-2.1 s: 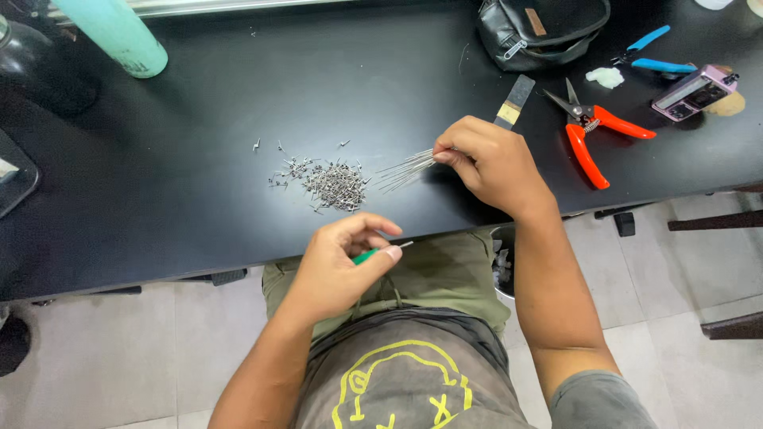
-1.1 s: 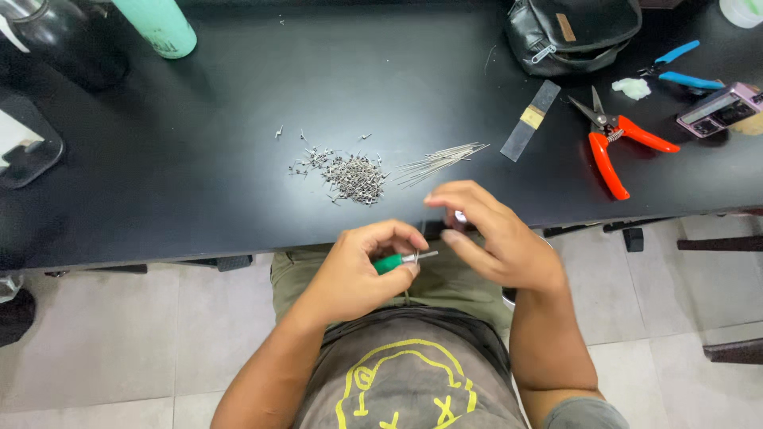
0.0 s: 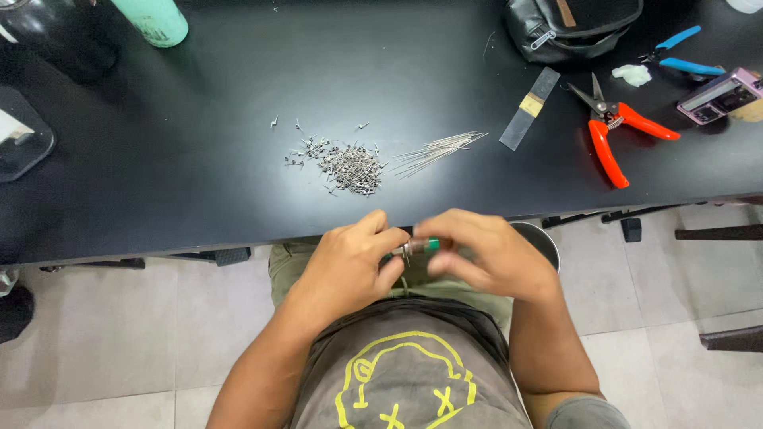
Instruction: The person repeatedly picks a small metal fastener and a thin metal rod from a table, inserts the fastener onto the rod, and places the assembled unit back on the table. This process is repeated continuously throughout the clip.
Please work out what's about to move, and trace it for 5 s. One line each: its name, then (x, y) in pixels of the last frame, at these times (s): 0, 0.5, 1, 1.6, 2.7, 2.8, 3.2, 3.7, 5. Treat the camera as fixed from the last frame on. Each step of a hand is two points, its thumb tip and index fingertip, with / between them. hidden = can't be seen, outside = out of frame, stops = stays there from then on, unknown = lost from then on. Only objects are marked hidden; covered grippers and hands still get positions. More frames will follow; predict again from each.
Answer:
green-handled tool with thin metal pin: (393, 251) (394, 257) (400, 255) (328, 188) (396, 250) (394, 239) (398, 240) (407, 256) (402, 253)
green and brown twisting tool: (424, 245) (430, 251) (429, 251) (484, 147) (462, 205) (461, 208) (439, 230) (437, 252) (445, 244)
left hand: (397, 251)/(400, 250) (399, 256)/(415, 244) (405, 257)/(426, 222) (352, 182)/(343, 156) (414, 257)/(426, 234) (410, 251)/(414, 224) (414, 248)/(413, 225) (405, 258)/(419, 246) (409, 268)/(417, 198)
right hand: (428, 256)/(418, 238) (430, 258)/(422, 247) (432, 231)/(448, 262) (471, 155)/(470, 137) (444, 217)/(429, 197) (458, 218)/(441, 189) (452, 235)/(447, 237) (444, 228)/(451, 257) (448, 249)/(435, 238)

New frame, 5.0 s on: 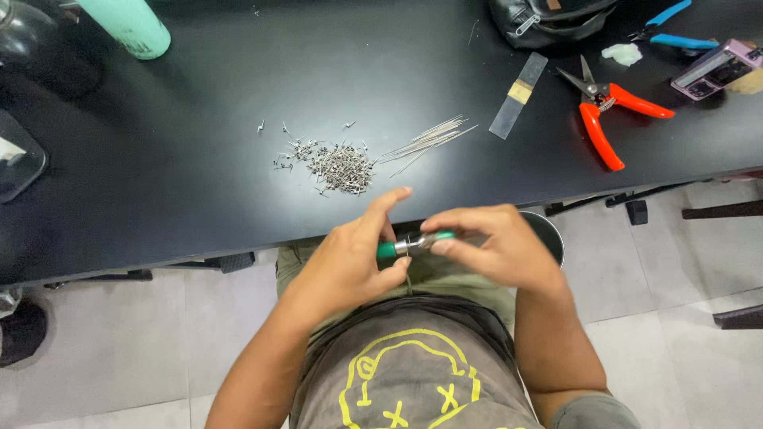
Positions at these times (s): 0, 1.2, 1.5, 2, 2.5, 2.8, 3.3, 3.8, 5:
green-handled tool with thin metal pin: (392, 249) (384, 244) (383, 244) (388, 252) (382, 242) (384, 254) (395, 257) (393, 255) (311, 190)
green and brown twisting tool: (435, 238) hidden hidden hidden (437, 229) (419, 246) (425, 253) (426, 249) hidden
thin metal rod: hidden hidden hidden hidden (390, 220) (403, 231) hidden hidden hidden
left hand: (401, 264)/(405, 193) (405, 244)/(411, 227) (403, 244)/(411, 229) (410, 256)/(422, 237) (400, 249)/(396, 224) (401, 262)/(403, 240) (390, 254)/(395, 256) (396, 253)/(417, 231) (342, 180)/(314, 154)
right hand: (439, 243)/(425, 232) (433, 142)/(444, 140) (440, 127)/(449, 136) (416, 223)/(422, 228) (436, 235)/(429, 223) (430, 253)/(425, 264) (426, 267)/(416, 246) (427, 255)/(419, 243) (445, 134)/(442, 132)

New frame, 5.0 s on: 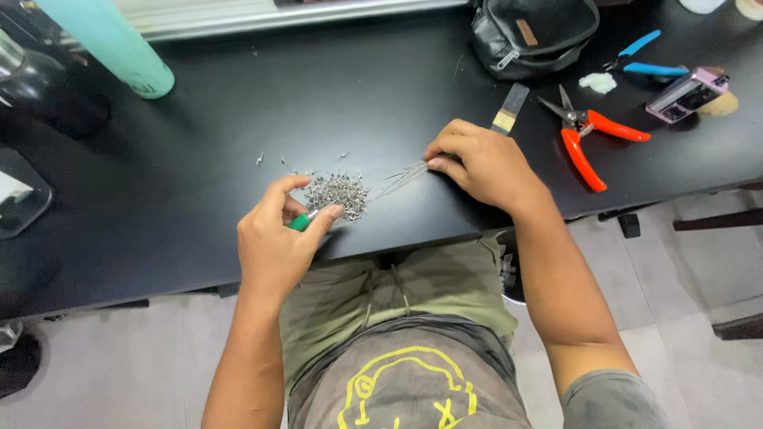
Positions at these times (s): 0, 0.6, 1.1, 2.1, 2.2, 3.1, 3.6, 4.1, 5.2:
green-handled tool with thin metal pin: (305, 219) (385, 280) (387, 290) (389, 286) (390, 288) (384, 289) (373, 271) (308, 243) (382, 293)
green and brown twisting tool: hidden hidden hidden (422, 278) (419, 282) (420, 283) (449, 242) hidden hidden
left hand: (335, 209)/(307, 185) (402, 283)/(410, 256) (405, 294)/(418, 276) (405, 299)/(401, 261) (392, 292)/(399, 276) (388, 290)/(398, 286) (387, 287)/(388, 223) (335, 226)/(311, 201) (399, 298)/(412, 280)
right hand: (432, 162)/(429, 160) (434, 224)/(438, 224) (425, 254)/(416, 251) (428, 254)/(444, 293) (421, 257)/(442, 288) (418, 294)/(408, 280) (441, 255)/(430, 230) (412, 191)/(426, 195) (425, 246)/(420, 251)

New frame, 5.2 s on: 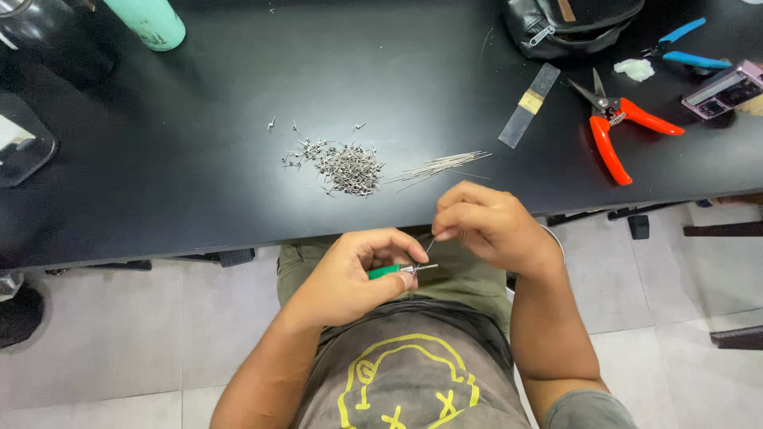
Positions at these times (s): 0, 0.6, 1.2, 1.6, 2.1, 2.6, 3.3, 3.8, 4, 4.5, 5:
green-handled tool with thin metal pin: (391, 272) (386, 262) (391, 262) (392, 261) (389, 263) (360, 221) (389, 255) (395, 263) (389, 250) (391, 267) (396, 261)
green and brown twisting tool: hidden (425, 252) (416, 256) (423, 258) (423, 256) (507, 181) (483, 204) (465, 221) (454, 237) (426, 262) (420, 257)
thin metal rod: (427, 250) (403, 237) hidden hidden hidden hidden hidden hidden hidden hidden hidden
thin metal rod: hidden hidden hidden hidden hidden hidden hidden (424, 229) (402, 223) (413, 246) hidden
left hand: (409, 278)/(423, 260) (402, 269)/(405, 246) (391, 265)/(399, 260) (391, 261)/(402, 255) (394, 264)/(416, 231) (386, 229)/(379, 173) (411, 259)/(421, 235) (412, 271)/(425, 250) (406, 259)/(409, 234) (404, 279)/(413, 257) (396, 261)/(402, 260)
right hand: (438, 227)/(433, 231) (433, 264)/(433, 273) (424, 275)/(417, 262) (422, 271)/(414, 257) (423, 253)/(422, 256) (487, 189)/(477, 164) (450, 199)/(454, 203) (445, 233)/(429, 203) (452, 246)/(444, 220) (438, 274)/(436, 281) (429, 272)/(417, 258)

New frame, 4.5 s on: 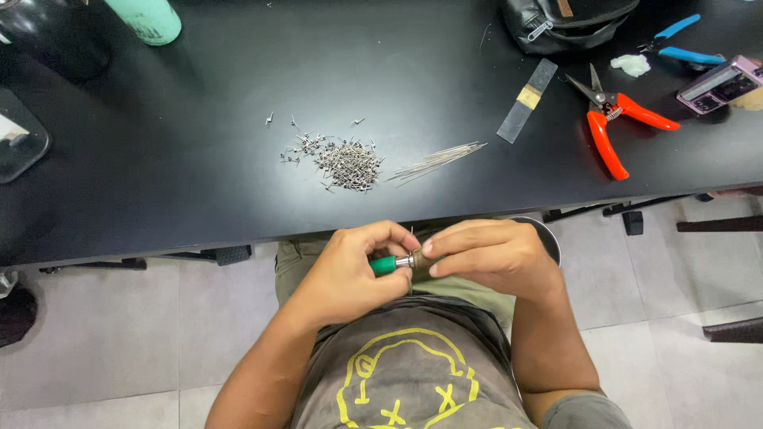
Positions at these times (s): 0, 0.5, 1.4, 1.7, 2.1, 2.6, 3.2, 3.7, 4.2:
green-handled tool with thin metal pin: (390, 263) (395, 257) (394, 256) (388, 249) (309, 192) (391, 259) (386, 244) (391, 250) (396, 252)
green and brown twisting tool: (424, 257) (419, 252) (426, 251) (439, 238) (472, 157) (461, 188) (446, 229) (425, 245) (427, 248)
thin metal rod: hidden hidden hidden hidden hidden (433, 238) (397, 215) (409, 241) (411, 240)
left hand: (403, 275)/(411, 253) (395, 257)/(401, 256) (397, 263)/(413, 230) (400, 271)/(407, 198) (341, 179)/(302, 144) (406, 266)/(422, 236) (401, 254)/(402, 230) (403, 261)/(399, 233) (403, 250)/(421, 213)
right hand: (436, 269)/(435, 276) (428, 268)/(415, 253) (428, 242)/(425, 254) (440, 244)/(425, 228) (460, 163)/(457, 149) (447, 209)/(444, 214) (443, 240)/(440, 221) (432, 238)/(432, 242) (435, 233)/(439, 255)

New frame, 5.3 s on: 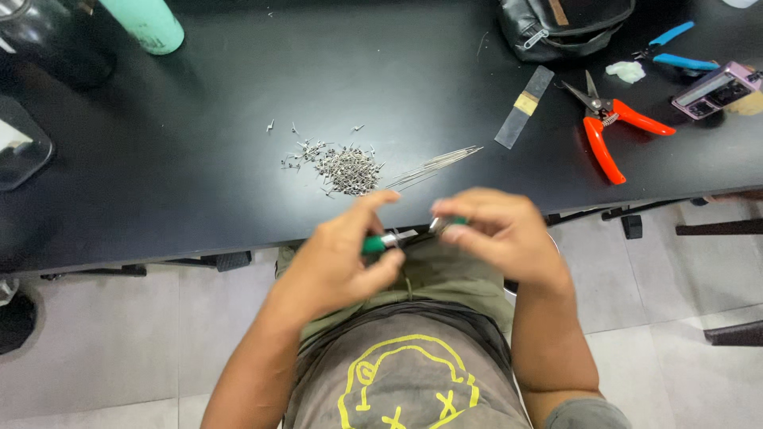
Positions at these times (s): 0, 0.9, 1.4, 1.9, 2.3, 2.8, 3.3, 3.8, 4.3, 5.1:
green-handled tool with thin metal pin: (380, 243) (379, 250) (395, 253) (399, 266) (394, 252) (403, 261) (395, 258) (395, 261) (401, 260) (343, 220)
green and brown twisting tool: (447, 223) hidden hidden hidden (451, 242) (435, 258) (427, 254) (426, 255) (430, 256) hidden
thin metal rod: hidden hidden hidden (429, 253) (405, 222) (420, 243) hidden hidden hidden hidden
left hand: (394, 262)/(397, 199) (401, 254)/(409, 231) (405, 256)/(420, 238) (419, 274)/(433, 256) (410, 261)/(411, 238) (414, 273)/(410, 245) (401, 258)/(422, 216) (400, 260)/(422, 226) (405, 263)/(425, 221) (370, 215)/(364, 187)
right hand: (446, 233)/(434, 210) (439, 173)/(446, 182) (446, 200)/(440, 206) (430, 249)/(429, 247) (451, 249)/(444, 234) (443, 242)/(455, 268) (428, 252)/(425, 250) (432, 244)/(436, 265) (434, 242)/(435, 273) (443, 150)/(454, 155)

